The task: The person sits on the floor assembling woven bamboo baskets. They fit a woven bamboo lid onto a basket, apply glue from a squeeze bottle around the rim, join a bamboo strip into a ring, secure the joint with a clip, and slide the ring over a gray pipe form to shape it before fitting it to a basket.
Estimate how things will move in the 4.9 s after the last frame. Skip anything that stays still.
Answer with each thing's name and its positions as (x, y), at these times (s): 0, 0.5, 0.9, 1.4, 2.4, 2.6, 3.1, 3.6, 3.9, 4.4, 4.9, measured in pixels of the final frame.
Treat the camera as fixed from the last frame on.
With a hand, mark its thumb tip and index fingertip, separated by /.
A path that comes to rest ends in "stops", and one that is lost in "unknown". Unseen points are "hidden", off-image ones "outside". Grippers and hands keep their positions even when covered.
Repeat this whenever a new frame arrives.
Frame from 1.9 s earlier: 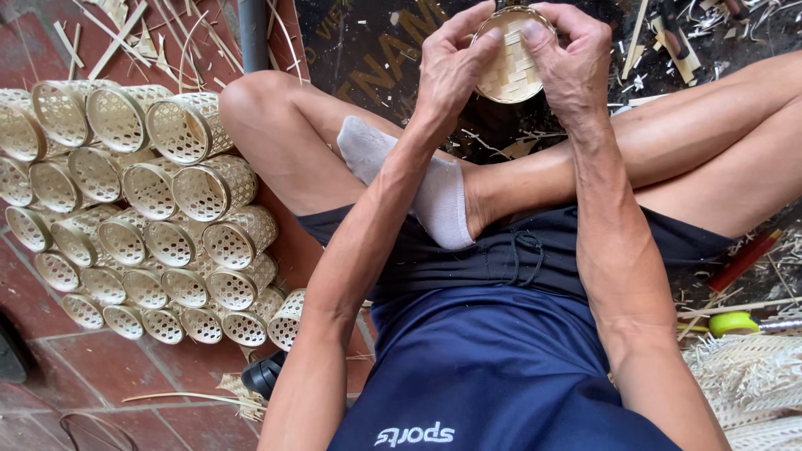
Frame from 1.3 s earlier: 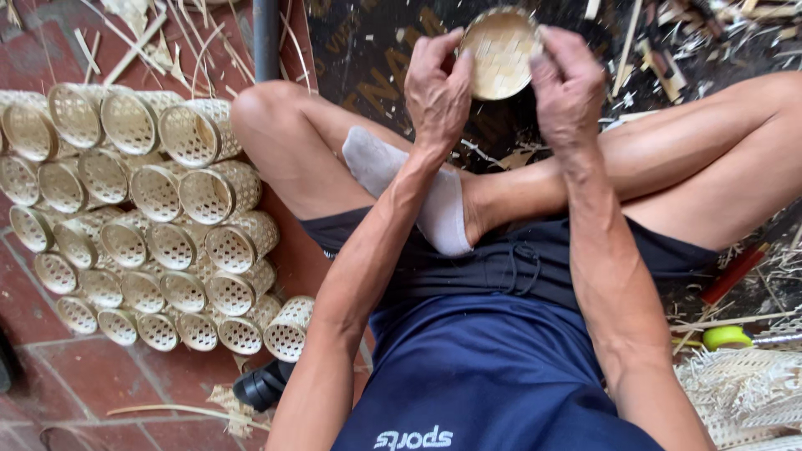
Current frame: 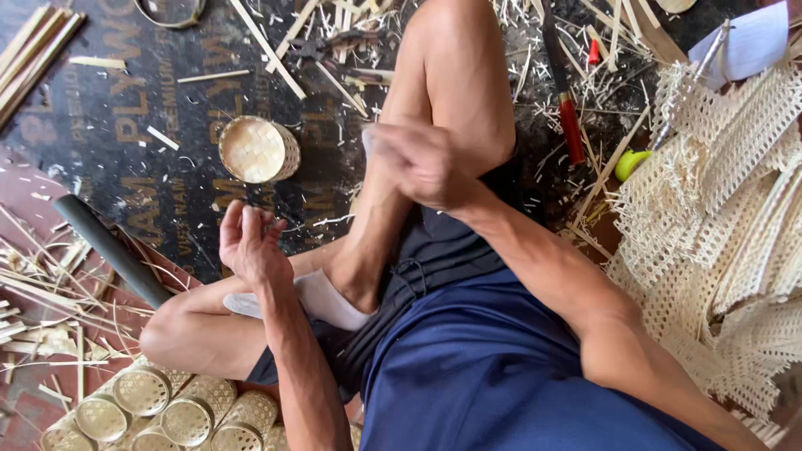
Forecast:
gray plastic pipe: (113, 251) (113, 251) (113, 251) (75, 206) outside outside (124, 166) (194, 174) (297, 235) (129, 133) (274, 249)
thin bamboo strip: hidden hidden hidden hidden hidden outside (267, 119) (338, 209) (224, 228) (217, 195) (329, 264)
left hand: (250, 209)/(242, 202) (262, 195)/(259, 188) (179, 246)/(172, 239) (112, 216)/(77, 217) (1, 213)/(4, 204) (4, 210)/(14, 186) (169, 200)/(218, 173) (247, 259)/(320, 229) (308, 248)/(356, 221) (185, 185)/(152, 157) (287, 238)/(348, 199)
right hand: (386, 150)/(380, 135) (587, 37)/(580, 36) outside outside unknown

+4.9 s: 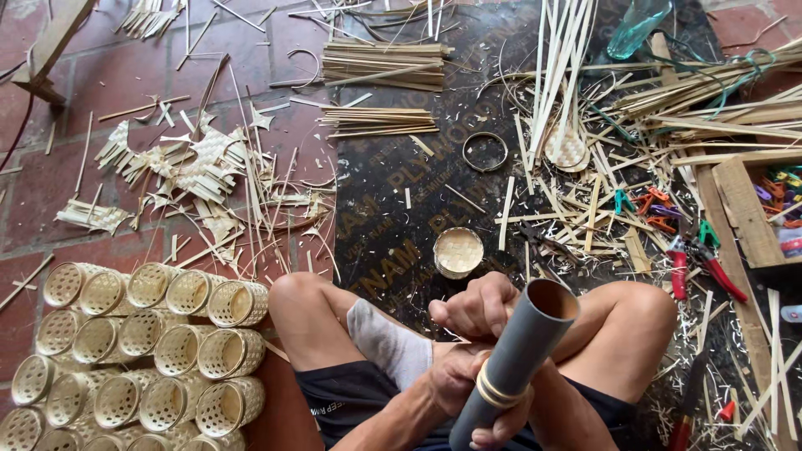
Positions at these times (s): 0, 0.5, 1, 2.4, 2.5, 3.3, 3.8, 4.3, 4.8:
gray plastic pipe: (511, 363) (484, 256) (513, 287) (294, 235) (295, 237) (303, 246) stops
thin bamboo strip: (496, 393) (479, 280) (480, 313) (480, 300) (479, 305) (472, 345) (466, 301) (460, 242) (479, 250)
left hand: (479, 353)/(537, 370) (468, 294)/(465, 255) (463, 312)/(479, 298) (359, 226)/(351, 213) unknown
right hand: (518, 316)/(505, 333) (491, 298)/(493, 300) (497, 317)/(514, 279) (522, 285)/(511, 284) (523, 289)/(512, 287) (509, 322)/(503, 312) (498, 347)/(493, 337) (466, 285)/(472, 280) (468, 285)/(470, 280)

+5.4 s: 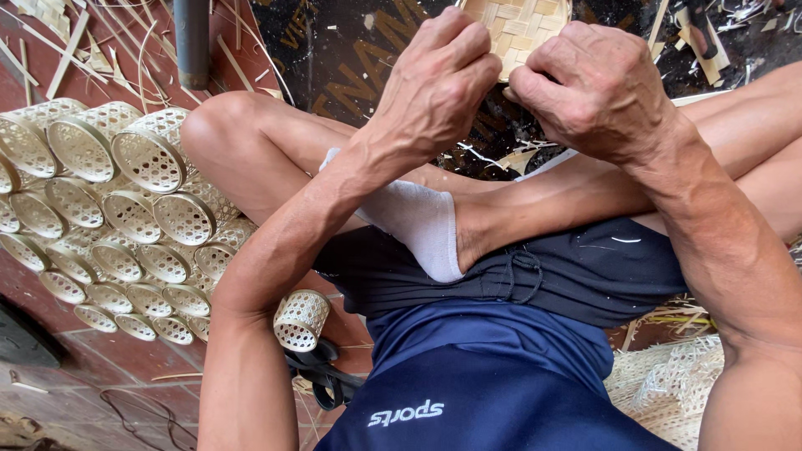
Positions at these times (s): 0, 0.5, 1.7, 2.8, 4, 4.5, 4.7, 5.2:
small woven bamboo basket with woven disc: (520, 30) (522, 3) (528, 14) outside (524, 45) (521, 54) (516, 54) (514, 53)
thin bamboo strip: (568, 10) outside outside outside hidden hidden hidden hidden
left hand: (486, 80)/(492, 70) (471, 95)/(483, 76) (476, 95)/(481, 86) (479, 98)/(498, 70) (488, 87)/(495, 75) (490, 88)/(503, 69) (494, 84)/(506, 65) (491, 81)/(501, 71)
right hand: (515, 89)/(525, 81) (516, 70)/(525, 70) (518, 83)/(524, 85) (529, 78)/(541, 67) (552, 78)/(547, 79) (542, 74)/(545, 75) (539, 71)/(531, 63) (544, 73)/(546, 76)

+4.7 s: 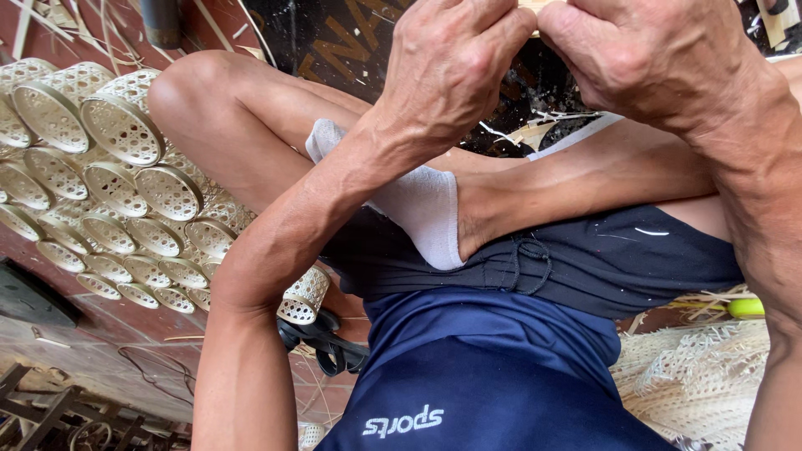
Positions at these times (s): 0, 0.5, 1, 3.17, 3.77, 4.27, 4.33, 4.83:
small woven bamboo basket with woven disc: (533, 8) (535, 1) (533, 5) hidden (545, 6) outside outside outside
left hand: (506, 44)/(523, 19) (503, 40)/(515, 27) (481, 34)/(504, 17) unknown
right hand: (563, 28)/(554, 16) (570, 30)/(572, 34) (570, 17)/(580, 31) unknown

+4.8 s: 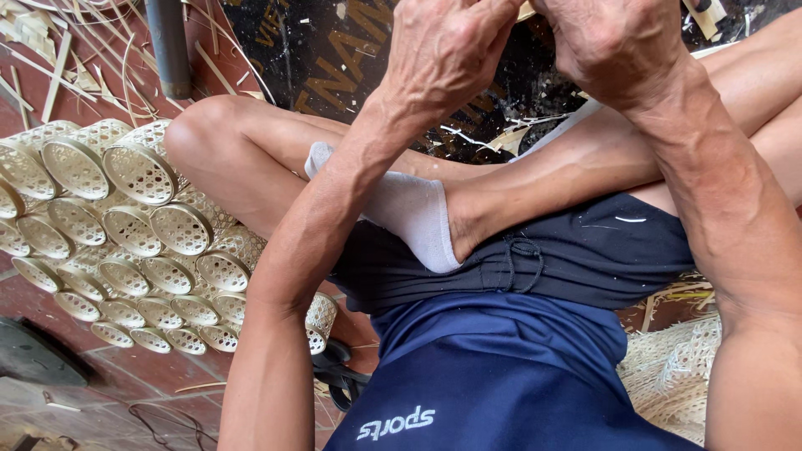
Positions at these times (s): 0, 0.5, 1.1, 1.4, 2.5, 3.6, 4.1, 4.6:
small woven bamboo basket with woven disc: (525, 10) (521, 8) (523, 8) (523, 0) outside outside (514, 8) (517, 4)
left hand: (513, 12)/outside (510, 2)/outside (511, 3)/outside outside (513, 10)/outside (488, 11)/outside (485, 13)/outside (494, 16)/(499, 8)
right hand: (569, 4)/outside outside outside unknown

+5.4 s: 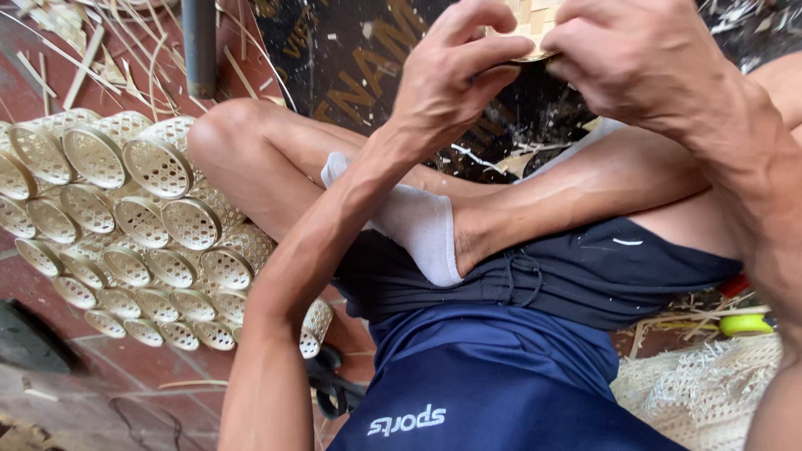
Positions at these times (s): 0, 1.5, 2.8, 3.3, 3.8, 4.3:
small woven bamboo basket with woven disc: (533, 28) (491, 6) (493, 70) (507, 54) (529, 32) (538, 30)
gray plastic pipe: (199, 46) (645, 63) (488, 47) (504, 44) (510, 84) (478, 77)
left hand: (504, 66)/(508, 44) (485, 94)/outside (491, 113)/outside (496, 101)/outside (520, 91)/outside (522, 89)/outside
right hand: (570, 53)/(588, 46) outside (613, 99)/(572, 52) (627, 3)/outside outside outside

